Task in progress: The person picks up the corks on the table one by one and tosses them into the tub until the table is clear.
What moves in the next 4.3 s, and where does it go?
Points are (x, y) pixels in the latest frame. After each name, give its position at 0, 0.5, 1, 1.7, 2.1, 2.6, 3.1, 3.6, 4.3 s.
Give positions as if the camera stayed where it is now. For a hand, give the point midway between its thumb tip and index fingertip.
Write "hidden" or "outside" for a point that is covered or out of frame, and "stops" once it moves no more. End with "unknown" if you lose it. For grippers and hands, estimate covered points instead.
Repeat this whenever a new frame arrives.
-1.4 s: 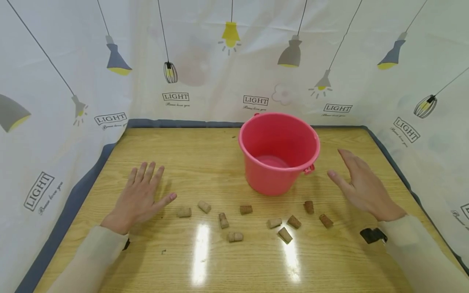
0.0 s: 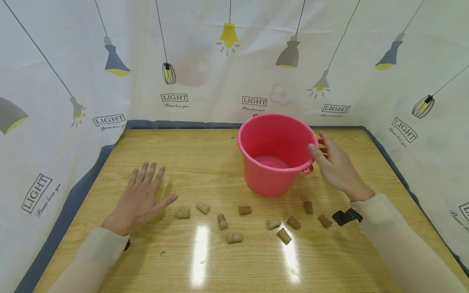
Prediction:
pink plastic bucket: (276, 155) (276, 154) (274, 154) (266, 155) (259, 156) stops
right hand: (310, 139) (302, 139) (302, 138) (295, 136) (291, 136) (288, 135) stops

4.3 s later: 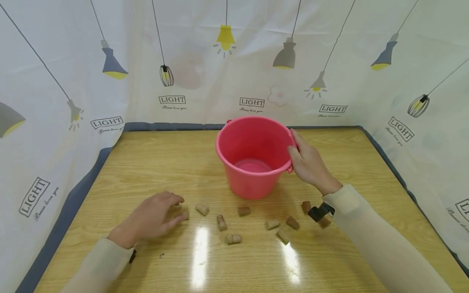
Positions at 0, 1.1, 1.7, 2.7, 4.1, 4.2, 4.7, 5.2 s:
light tan cork: (183, 215) (184, 214) (193, 201) (206, 185) (223, 164) (225, 162) (234, 156) (243, 154)
left hand: (188, 207) (187, 213) (196, 202) (209, 188) (225, 169) (227, 168) (236, 160) (244, 157)

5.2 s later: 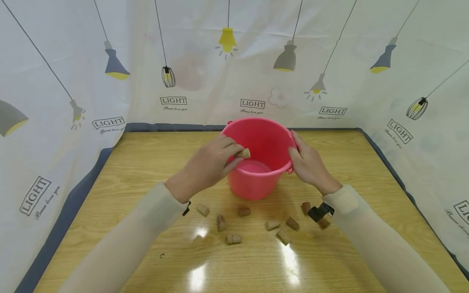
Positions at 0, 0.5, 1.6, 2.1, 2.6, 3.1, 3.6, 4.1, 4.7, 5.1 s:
left hand: (245, 157) (248, 156) (238, 150) (227, 153) (219, 157) (214, 164) (212, 175) (211, 185) (210, 193) (209, 199)

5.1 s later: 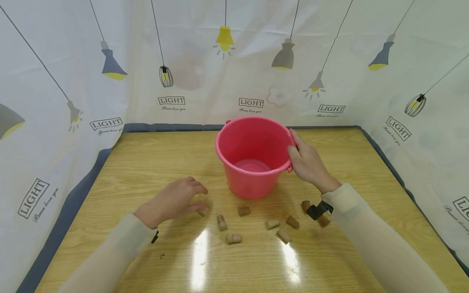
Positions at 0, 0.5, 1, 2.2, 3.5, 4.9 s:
light tan cork: (203, 211) (203, 211) (204, 209) (204, 206) (215, 184) (233, 160)
left hand: (209, 198) (207, 203) (206, 207) (208, 205) (220, 187) (235, 164)

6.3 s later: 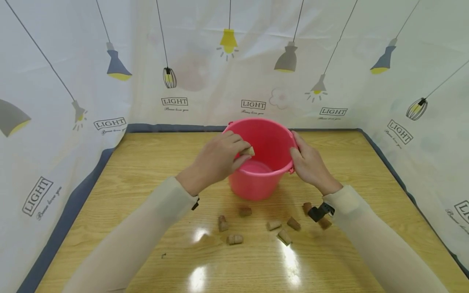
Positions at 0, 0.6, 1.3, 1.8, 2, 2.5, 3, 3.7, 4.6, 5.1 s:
light tan cork: (249, 151) (258, 160) (269, 169) stops
left hand: (251, 156) (251, 152) (246, 151) (238, 154) (234, 157) (228, 164) (226, 171) (224, 185) (225, 207) (223, 219)

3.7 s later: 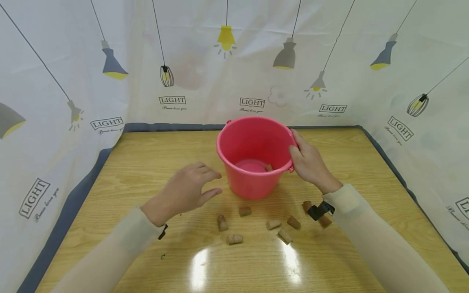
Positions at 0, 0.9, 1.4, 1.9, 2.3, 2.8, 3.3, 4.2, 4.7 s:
tan cork with dark markings: (222, 223) (222, 223) (222, 223) (222, 221) (222, 221) (222, 213) (223, 202) (226, 182) (228, 171)
left hand: (223, 184) (224, 207) (223, 218) (224, 223) (224, 222) (224, 215) (225, 204) (227, 185) (230, 173)

